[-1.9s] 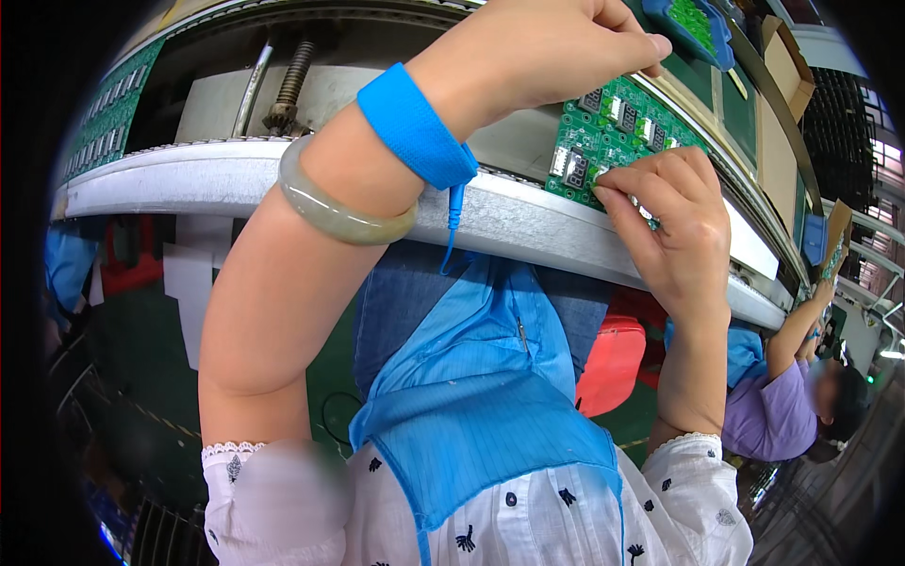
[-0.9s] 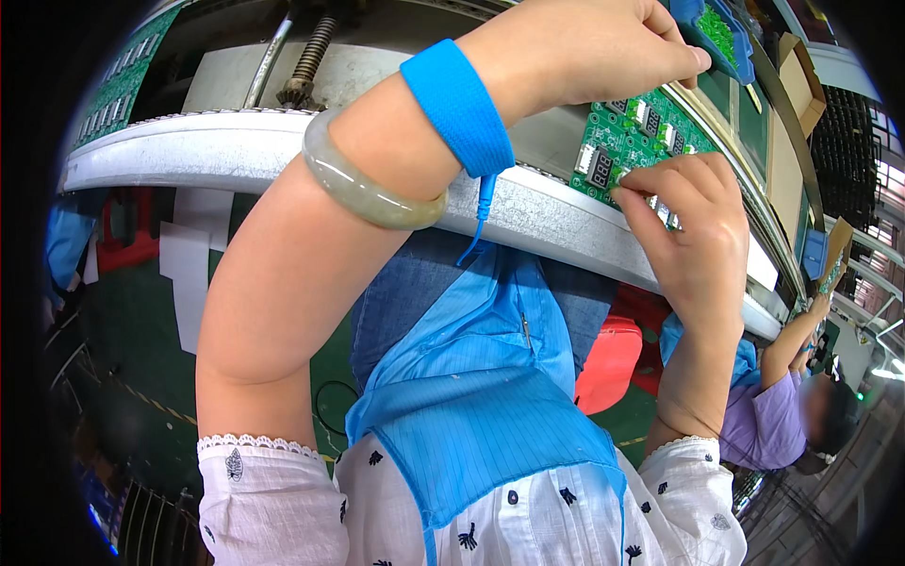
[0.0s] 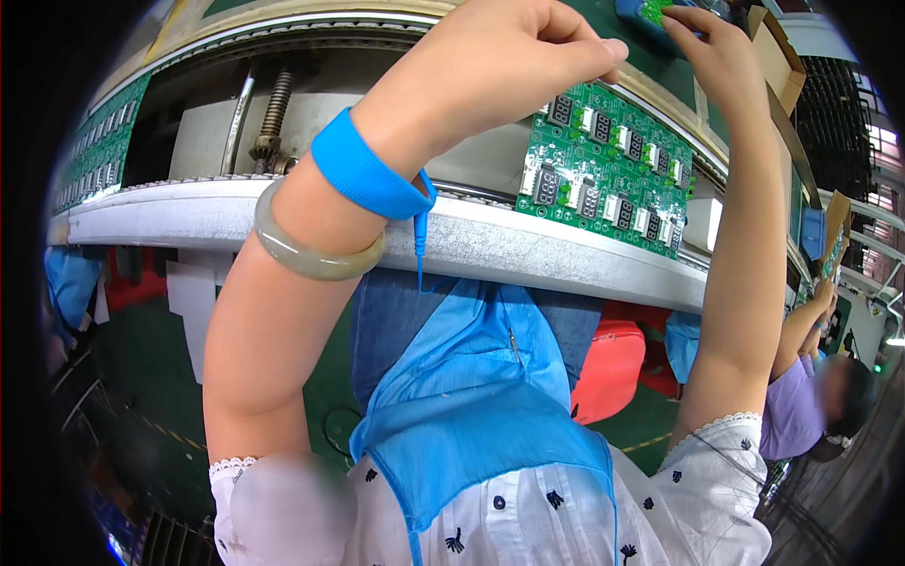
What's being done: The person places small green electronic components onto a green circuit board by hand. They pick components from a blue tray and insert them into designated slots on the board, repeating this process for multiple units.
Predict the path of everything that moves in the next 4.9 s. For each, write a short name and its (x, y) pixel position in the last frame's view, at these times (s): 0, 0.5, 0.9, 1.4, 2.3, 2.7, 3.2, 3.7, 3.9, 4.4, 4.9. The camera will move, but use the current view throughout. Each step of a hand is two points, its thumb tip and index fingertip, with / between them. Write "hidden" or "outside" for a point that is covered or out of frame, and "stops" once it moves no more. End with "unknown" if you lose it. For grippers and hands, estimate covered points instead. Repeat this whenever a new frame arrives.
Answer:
small green component: hidden hidden (651, 123) (575, 210) hidden hidden hidden hidden hidden hidden hidden
small green component: hidden hidden hidden hidden hidden hidden hidden (665, 141) (648, 171) (617, 189) (604, 192)
left hand: (613, 48)/(588, 78) (616, 53)/(592, 81) (602, 48)/(579, 77) (606, 42)/(580, 69) (619, 44)/(584, 81) (603, 43)/(575, 72) (604, 43)/(579, 69) (601, 47)/(579, 71) (595, 45)/(575, 68) (601, 46)/(580, 75) (602, 50)/(581, 77)
right hand: (673, 30)/(675, 20) (672, 2)/(674, 2) (668, 127)/(650, 104) (584, 220)/(584, 205) (602, 206)/(601, 191) (670, 28)/(675, 25) (674, 11)/(675, 11) (670, 145)/(660, 114) (652, 181)/(652, 154) (631, 200)/(622, 177) (621, 208)/(612, 184)

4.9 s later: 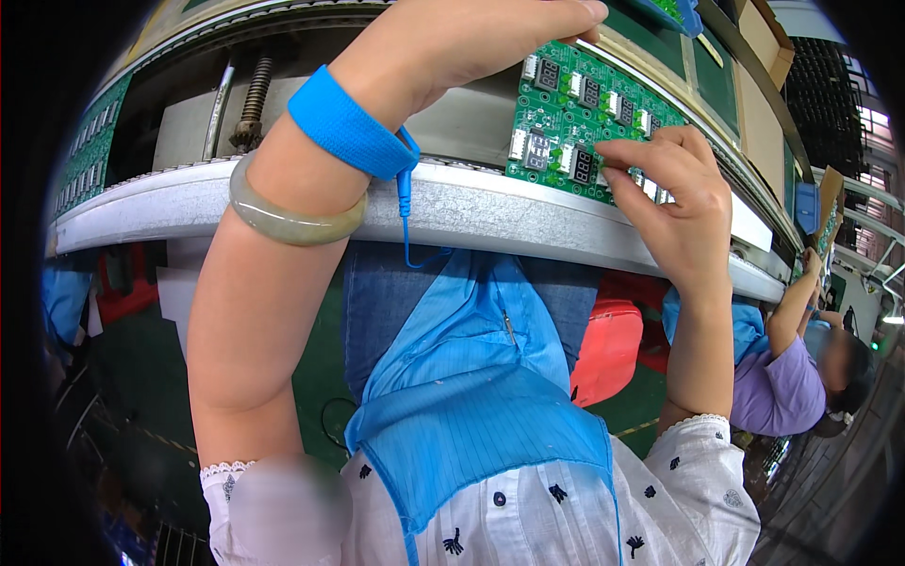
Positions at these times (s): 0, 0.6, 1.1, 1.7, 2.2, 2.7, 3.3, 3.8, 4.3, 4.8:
small green component: hidden hidden hidden hidden (653, 99) (630, 161) (598, 171) stops
right hand: (617, 175)/(607, 150) (618, 176)/(609, 151) (686, 39)/(686, 28) outside (658, 105)/(653, 86) (636, 171)/(633, 152) (618, 188)/(610, 168) (620, 192)/(606, 163) (616, 181)/(607, 166) (618, 182)/(607, 161)

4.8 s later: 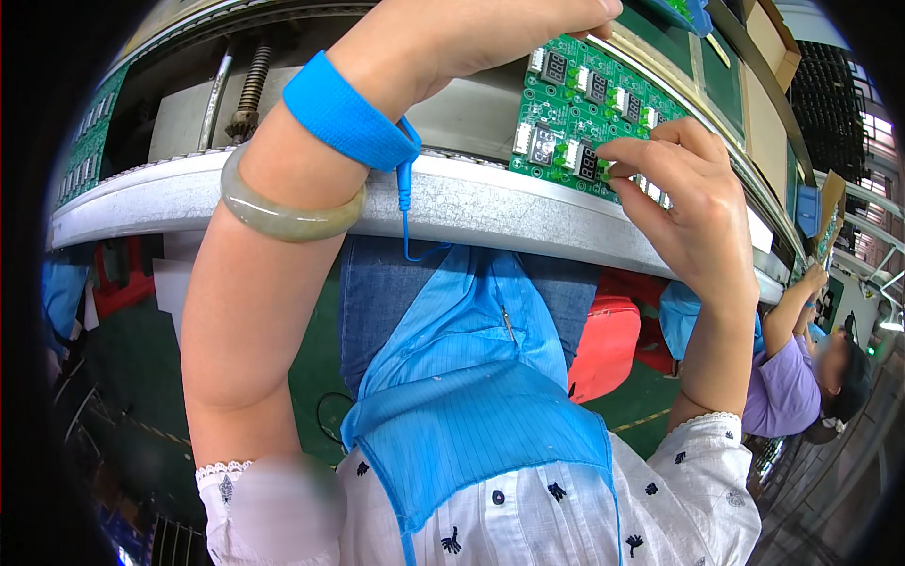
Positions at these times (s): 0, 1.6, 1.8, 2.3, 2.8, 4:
small green component: hidden (659, 138) (656, 166) (631, 183) (610, 187) (605, 186)
right hand: (623, 179)/(613, 158) (669, 137)/(661, 117) (656, 174)/(653, 151) (639, 193)/(637, 175) (617, 194)/(623, 187) (613, 193)/(621, 189)

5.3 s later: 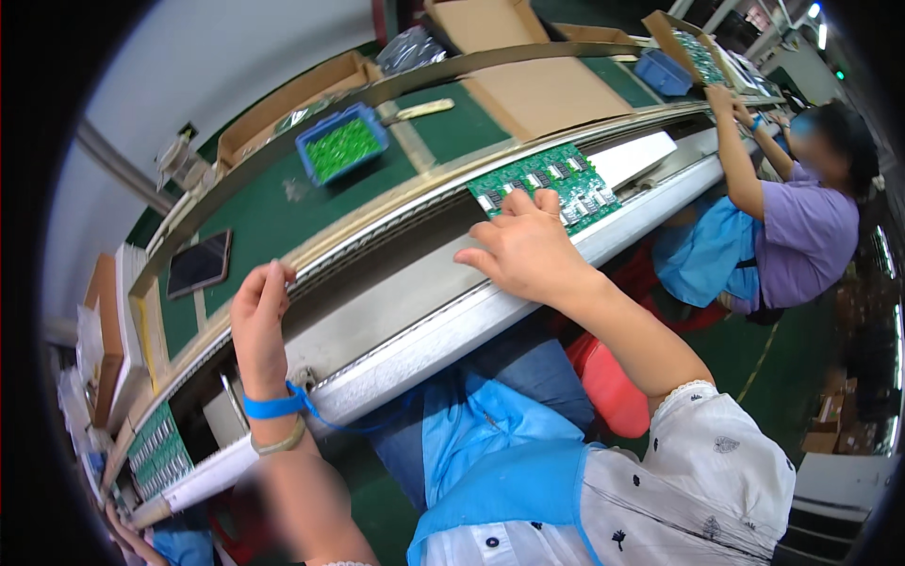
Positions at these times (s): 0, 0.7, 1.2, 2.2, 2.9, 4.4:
green circuit board panel: (546, 191) (678, 138) (667, 131) stops
green circuit board panel: (158, 453) (158, 453) (158, 453) (198, 415) (385, 283) (398, 282)
left hand: (273, 263)/(291, 275) (283, 272)/(296, 283) (298, 267)/(305, 278) (210, 413)/(189, 404) (443, 327)/(427, 268) (323, 138)/(321, 138)
right hand: (463, 258)/(486, 242) (623, 156)/(639, 165) (582, 189)/(582, 189) (577, 182)/(582, 186) (567, 180)/(570, 183) (347, 144)/(345, 137)

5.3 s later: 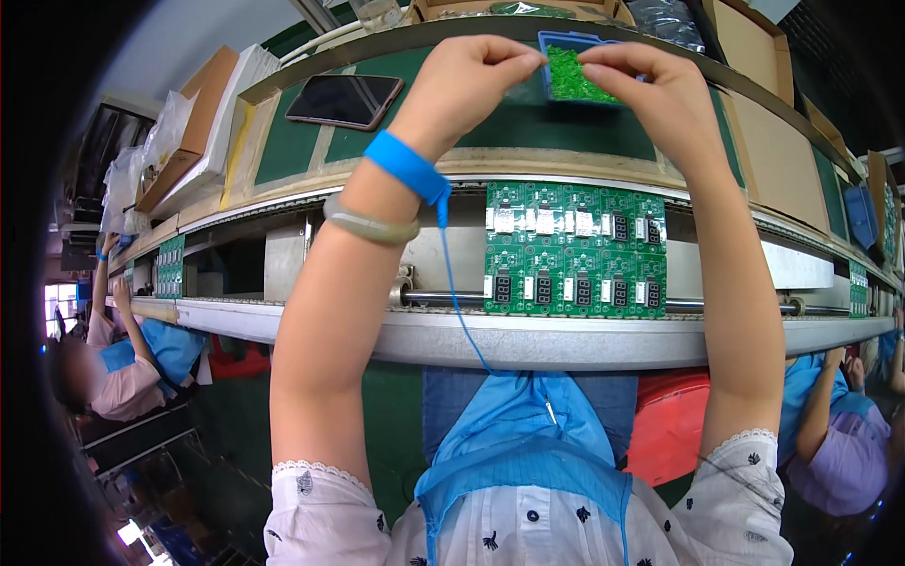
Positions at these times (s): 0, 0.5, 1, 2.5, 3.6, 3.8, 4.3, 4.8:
small green component: (580, 64) (557, 158) (544, 201) (523, 206) (533, 211) (533, 210) (534, 156) (535, 148)
left hand: (530, 68)/(538, 64) (483, 137)/(493, 126) (490, 129)/(497, 121) (510, 138)/(516, 139) (512, 141)/(518, 144) (514, 142)/(519, 144) (523, 151)/(530, 149) (524, 145)/(535, 163)
right hand: (592, 73)/(586, 61) (563, 163)/(556, 145) (558, 204)/(550, 191) (549, 210)/(527, 196) (548, 208)/(549, 201) (548, 206)/(551, 200) (545, 170)/(543, 144) (548, 155)/(544, 132)

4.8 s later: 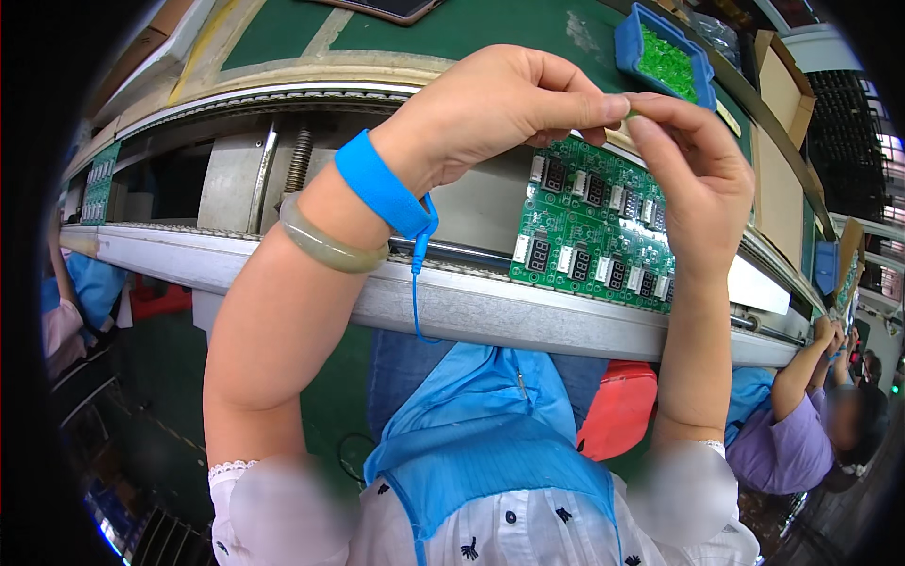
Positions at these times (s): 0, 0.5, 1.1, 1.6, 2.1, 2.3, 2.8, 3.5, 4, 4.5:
small green component: (628, 112) (628, 118) (618, 127) (595, 174) (578, 188) (580, 188) (577, 188) stops
small green component: hidden hidden hidden hidden hidden hidden hidden hidden (655, 54) (656, 98)
left hand: (618, 104)/(605, 125) (615, 111)/(611, 126) (612, 122)/(600, 131) (602, 82)/(583, 98) (612, 87)/(590, 100) (607, 83)/(582, 109) (611, 89)/(585, 102) (608, 88)/(586, 104) stops
right hand: (633, 125)/(634, 99) (637, 133)/(637, 114) (628, 138)/(631, 120) (613, 181)/(613, 169) (592, 194)/(594, 183) (595, 195)/(596, 184) (596, 189)/(595, 183) (662, 92)/(664, 82) (660, 56)/(665, 45) (664, 108)/(659, 88)

